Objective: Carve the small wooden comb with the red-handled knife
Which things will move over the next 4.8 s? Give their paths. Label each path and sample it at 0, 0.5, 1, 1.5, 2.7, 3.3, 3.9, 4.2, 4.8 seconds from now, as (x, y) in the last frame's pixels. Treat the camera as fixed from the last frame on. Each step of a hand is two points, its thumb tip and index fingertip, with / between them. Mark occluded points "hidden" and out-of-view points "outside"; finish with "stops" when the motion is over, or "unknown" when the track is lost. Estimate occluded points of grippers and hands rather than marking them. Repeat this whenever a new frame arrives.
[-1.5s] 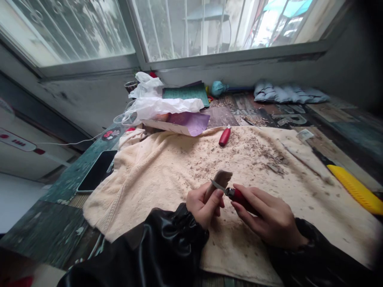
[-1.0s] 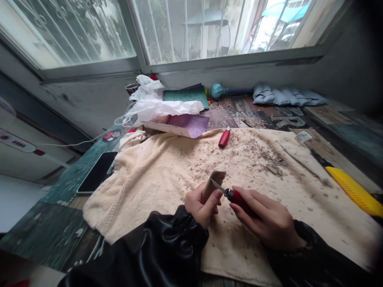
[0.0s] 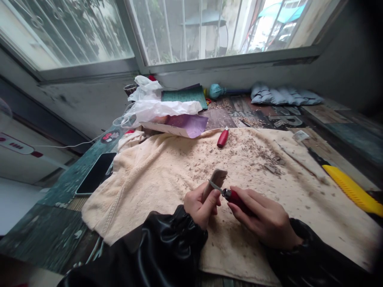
left hand: (218, 190)/(218, 203) (221, 190)/(217, 205) (217, 193)/(217, 198) (221, 190)/(220, 196) (221, 190)/(218, 194) (217, 189)/(212, 189) stops

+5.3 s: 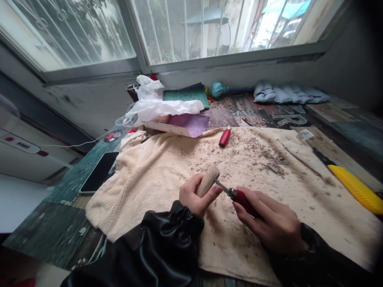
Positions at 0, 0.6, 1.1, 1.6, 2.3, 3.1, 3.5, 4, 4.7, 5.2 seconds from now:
small wooden comb: (207, 181) (208, 181) (207, 183) (204, 178) (213, 183) (213, 182) (215, 183) (214, 183) (218, 186) (214, 182)
red-handled carving knife: (239, 197) (239, 197) (240, 196) (241, 192) (240, 192) (241, 189) (234, 199) (238, 192) (241, 188) (237, 194)
left hand: (221, 185)/(211, 188) (223, 187)/(211, 191) (220, 186)/(207, 192) (210, 183)/(212, 174) (214, 186)/(218, 178) (214, 186)/(218, 179) (221, 201)/(226, 183) (223, 203)/(223, 181) (229, 216)/(222, 169) (224, 204)/(216, 168)
right hand: (239, 204)/(237, 193) (240, 203)/(238, 192) (239, 204)/(239, 191) (240, 200)/(240, 189) (242, 190)/(232, 195) (242, 194)/(237, 187) (237, 208)/(231, 193) (239, 200)/(234, 189) (241, 193)/(239, 186) (239, 202)/(234, 194)

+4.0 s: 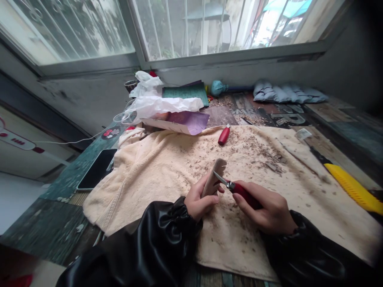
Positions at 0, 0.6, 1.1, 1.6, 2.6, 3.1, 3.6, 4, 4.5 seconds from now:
small wooden comb: (213, 180) (217, 184) (213, 180) (215, 182) (217, 187) stops
red-handled carving knife: (236, 190) (240, 185) (236, 191) (232, 205) (238, 196) (239, 195) (238, 198) (240, 196) (240, 192)
left hand: (222, 201)/(222, 179) (228, 213)/(221, 167) (222, 201)/(215, 166) unknown
right hand: (238, 198)/(233, 187) (240, 191)/(237, 183) (237, 199)/(232, 192) (232, 211)/(238, 214) (232, 203)/(240, 209) (233, 202)/(242, 208) (233, 202)/(243, 209) (232, 203)/(242, 210) (233, 200)/(243, 206)

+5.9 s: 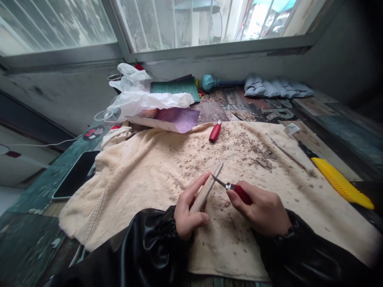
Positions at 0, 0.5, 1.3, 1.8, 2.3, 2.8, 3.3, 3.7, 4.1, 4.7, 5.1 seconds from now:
small wooden comb: (206, 189) (207, 190) (208, 194) (209, 195) (210, 198) (210, 197) (210, 199) (211, 199) (210, 195) (213, 188) (214, 189)
red-handled carving knife: (235, 189) (232, 195) (234, 198) (235, 198) (237, 197) (239, 194) (238, 196) (242, 189) (247, 178) (234, 193) (234, 192)
left hand: (210, 215)/(209, 174) (212, 216)/(211, 175) (214, 221)/(211, 174) (212, 222)/(213, 175) (209, 225)/(213, 175) (211, 225)/(213, 176) (209, 227)/(215, 178) (213, 226)/(215, 179) (214, 228)/(214, 178) (215, 210)/(223, 184) (220, 203)/(222, 184)
right hand: (224, 201)/(236, 207) (225, 203)/(235, 207) (229, 199)/(242, 205) (230, 199)/(245, 205) (231, 198)/(246, 204) (231, 198)/(245, 204) (233, 196)/(246, 202) (234, 193)/(244, 198) (238, 184)/(246, 190) (227, 198)/(237, 202) (228, 194)/(242, 201)

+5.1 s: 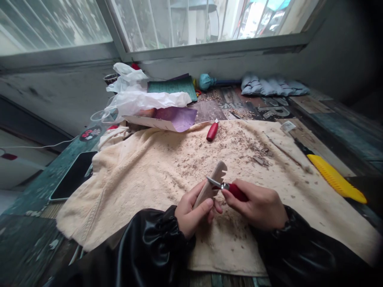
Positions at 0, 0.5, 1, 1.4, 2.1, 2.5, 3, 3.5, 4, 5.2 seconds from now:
red-handled carving knife: (230, 189) (231, 189) (232, 184) (233, 186) (235, 183) (237, 180) (244, 175) (240, 178) (238, 180) (245, 172)
left hand: (216, 199)/(218, 181) (215, 198)/(215, 178) (214, 200)/(215, 179) (214, 200)/(215, 176) (213, 201)/(215, 177) (213, 202)/(216, 178) (216, 208)/(220, 182) (215, 205)/(219, 180) stops
right hand: (225, 191)/(239, 197) (224, 191)/(238, 198) (226, 187)/(239, 194) (228, 185)/(241, 193) (229, 184)/(240, 189) (230, 182)/(241, 188) (238, 176)/(246, 183) (234, 182)/(241, 188) (232, 182)/(242, 190) (237, 177)/(245, 185)

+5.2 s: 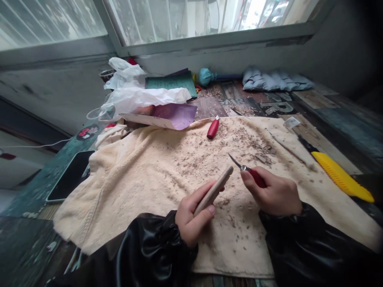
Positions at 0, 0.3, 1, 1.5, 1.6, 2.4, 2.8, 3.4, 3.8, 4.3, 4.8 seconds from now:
small wooden comb: (213, 192) (203, 183) (206, 186) (205, 188) (206, 188) (209, 191) (209, 191) (211, 192) (212, 195) stops
red-handled carving knife: (248, 172) (238, 184) (222, 209) (221, 215) (221, 215) (225, 207) (226, 206) (228, 205) (231, 202) (233, 194) (238, 190)
left hand: (215, 206)/(217, 180) (220, 212)/(214, 176) (221, 218)/(211, 175) (226, 225)/(206, 172) (225, 224)/(208, 173) (226, 226)/(214, 179) (224, 226)/(213, 178) (224, 225)/(216, 179) (226, 228)/(218, 182) (224, 227)/(215, 179) (223, 226)/(215, 179)
right hand: (240, 178)/(248, 185) (231, 189)/(239, 193) (216, 214)/(232, 220) (215, 221)/(233, 225) (215, 219)/(232, 224) (217, 215)/(234, 220) (218, 213)/(235, 218) (221, 213)/(237, 216) (225, 208)/(238, 213) (225, 205)/(237, 211) (228, 201)/(240, 205)

